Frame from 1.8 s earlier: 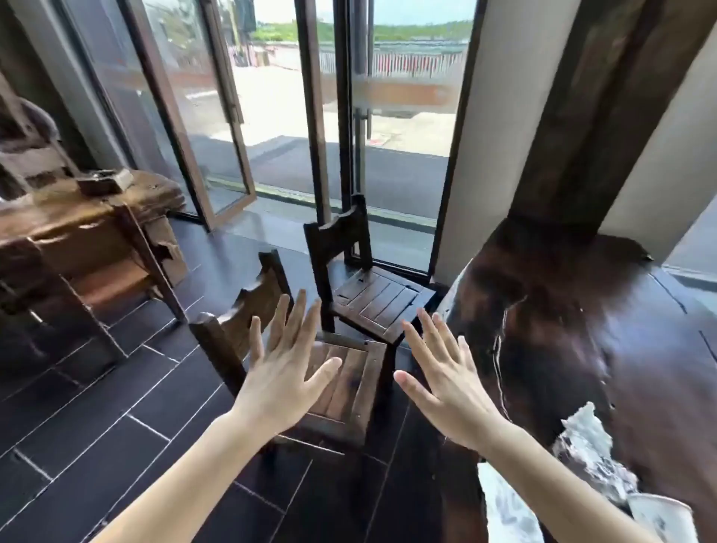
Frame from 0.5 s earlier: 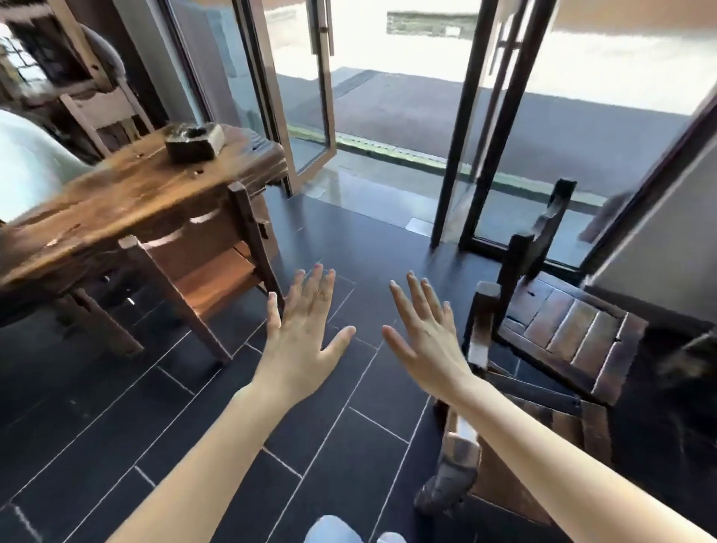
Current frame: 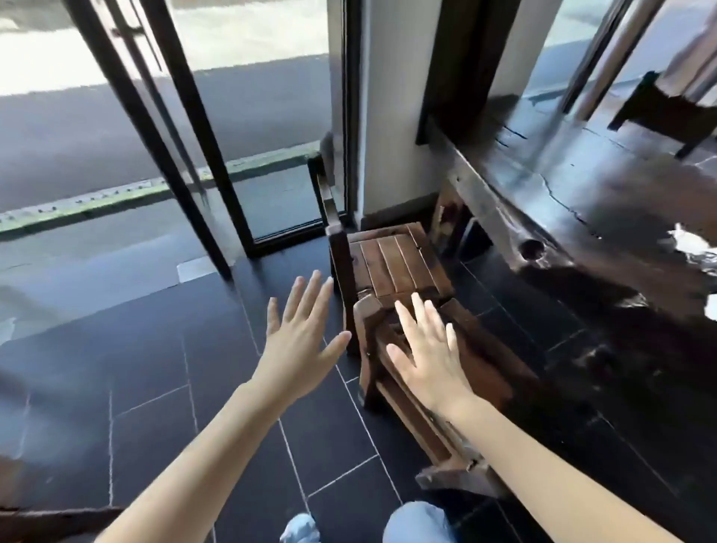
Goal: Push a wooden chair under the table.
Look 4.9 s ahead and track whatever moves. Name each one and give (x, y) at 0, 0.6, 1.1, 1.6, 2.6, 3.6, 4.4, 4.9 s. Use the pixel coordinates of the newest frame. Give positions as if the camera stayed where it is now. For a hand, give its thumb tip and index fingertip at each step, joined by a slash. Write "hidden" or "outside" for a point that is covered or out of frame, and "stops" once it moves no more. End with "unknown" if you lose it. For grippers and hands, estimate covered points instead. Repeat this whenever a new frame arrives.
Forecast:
wooden chair with dark-edged slatted seat: (454, 392) (454, 392) (438, 385) (454, 372) (493, 347) (486, 347) (502, 331) (500, 332)
left hand: (345, 325)/(328, 272) (369, 335)/(382, 299) (362, 328)/(385, 301) (391, 303)/(406, 287) (445, 262)/(464, 253) (437, 266)/(461, 258) (457, 240)/(478, 238) (454, 235)/(476, 236)
right hand: (393, 341)/(400, 299) (460, 447)/(483, 422) (486, 450)/(512, 436) (500, 423)/(529, 408) (555, 364)/(577, 353) (556, 378)/(583, 356) (567, 346)/(586, 331) (567, 342)/(580, 332)

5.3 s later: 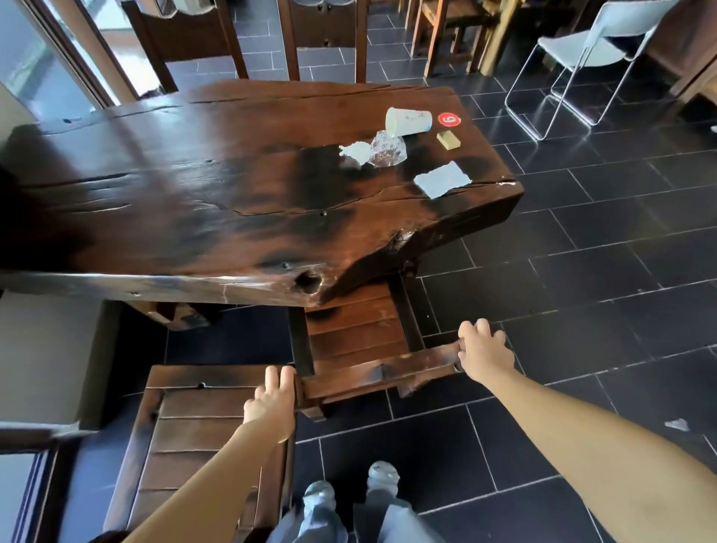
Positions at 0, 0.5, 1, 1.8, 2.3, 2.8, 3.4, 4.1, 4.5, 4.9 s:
wooden chair with dark-edged slatted seat: (361, 346) (359, 352) (360, 350) (360, 359) (365, 355) (364, 367) (363, 364) (372, 366) stops
wooden chair with knotholes in its slatted seat: (202, 465) (202, 465) (202, 465) (202, 465) (202, 465) (202, 465) (202, 465) (213, 464) (213, 458) (216, 456)
left hand: (274, 414)/(289, 375) (275, 420)/(281, 378) (277, 424)/(287, 387) (261, 423)/(275, 390) (281, 435)/(289, 399) (284, 464)/(291, 425) (291, 462)/(294, 417) outside outside outside
right hand: (462, 353)/(464, 332) (468, 368)/(466, 346) (472, 378)/(466, 343) (461, 389)/(462, 368) (477, 385)/(474, 362) (480, 402)/(478, 376) (446, 398)/(456, 376) outside outside outside

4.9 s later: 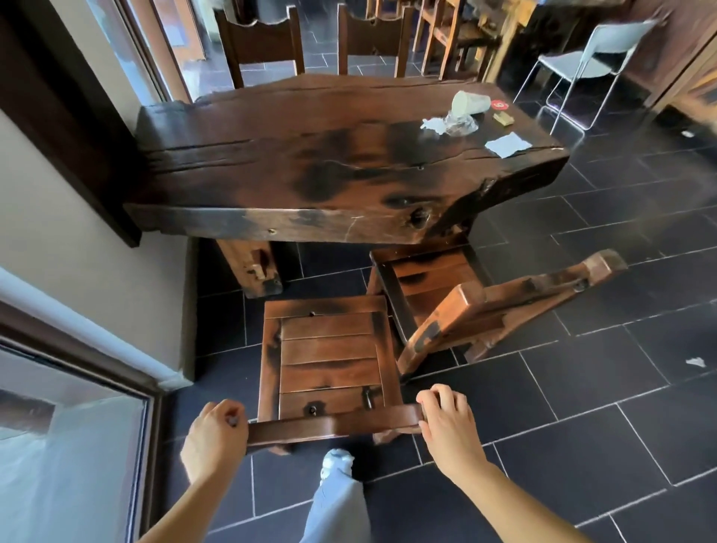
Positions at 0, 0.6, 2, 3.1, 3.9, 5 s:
wooden chair with knotholes in its slatted seat: (328, 381) (320, 334) (329, 307) (329, 314) stops
left hand: (234, 412)/(244, 414) (234, 327)/(242, 330) (277, 288)/(277, 290) (265, 304)/(271, 313) (263, 311)/(267, 324) (256, 314)/(267, 318)
right hand: (423, 446)/(423, 414) (400, 364)/(397, 328) (414, 277)/(411, 258) (419, 309)/(414, 278) (425, 315)/(416, 292) (404, 282)/(404, 291)

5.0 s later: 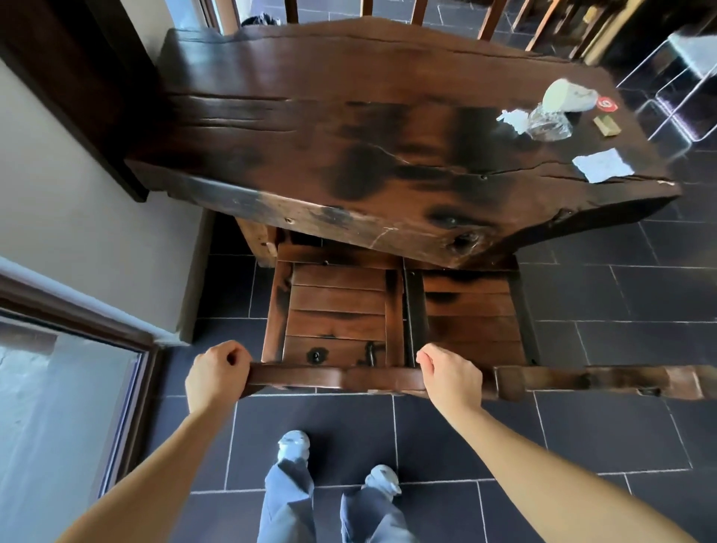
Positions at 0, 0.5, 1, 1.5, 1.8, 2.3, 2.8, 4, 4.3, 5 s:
left hand: (237, 356)/(249, 363) (236, 365)/(251, 370) (233, 357)/(251, 363) (240, 356)/(253, 360) (253, 348)/(251, 356) (351, 339)/(351, 340) (530, 375)/(511, 364) (502, 354)/(479, 361) (498, 362)/(474, 370) (497, 360)/(481, 368)
right hand: (425, 351)/(423, 359) (426, 360)/(427, 366) (423, 345)/(421, 350) (434, 353)/(428, 359) (435, 360)/(425, 356) (498, 349)/(487, 348) (639, 383)/(638, 375) (659, 358)/(671, 352) (657, 371)/(667, 366) (604, 370)/(600, 350)

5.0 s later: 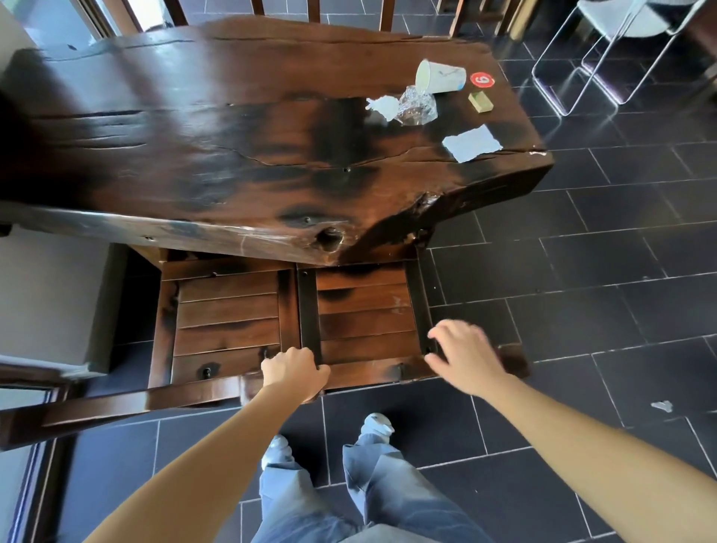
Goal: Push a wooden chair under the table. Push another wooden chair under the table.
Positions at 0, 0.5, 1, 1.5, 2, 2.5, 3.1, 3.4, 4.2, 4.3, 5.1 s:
wooden chair with knotholes in its slatted seat: (224, 341) (224, 341) (224, 341) (222, 337) (221, 339) (221, 338) (221, 336) (233, 314) stops
left hand: (317, 362)/(305, 372) (319, 353)/(313, 364) (319, 345)/(314, 356) (174, 406)/(168, 376) (162, 406)/(169, 378) (155, 395)/(173, 368) (193, 371)/(199, 366) (296, 348)/(306, 306) (665, 350)/(676, 292) (681, 330)/(690, 274) outside
right hand: (429, 357)/(433, 336) (405, 379)/(391, 349) (391, 372)/(388, 345) (256, 410)/(252, 365) (255, 413)/(254, 376) (253, 395)/(250, 359) (248, 393)/(248, 357) (314, 364)/(309, 333) (681, 371)/(690, 323) (701, 351)/(710, 307) outside

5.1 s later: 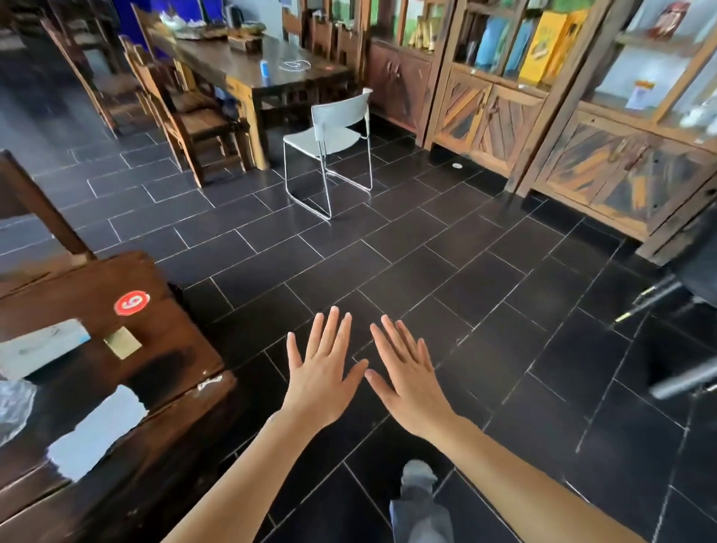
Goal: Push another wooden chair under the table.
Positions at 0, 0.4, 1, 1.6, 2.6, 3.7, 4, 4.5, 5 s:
left hand: (364, 353)/(347, 306) (340, 219)/(318, 193) (212, 137)/(186, 124) (134, 93)/(108, 86) outside outside outside outside outside
right hand: (370, 368)/(375, 321) (351, 216)/(348, 189) (229, 137)/(219, 123) (144, 87)/(132, 79) outside outside outside outside outside

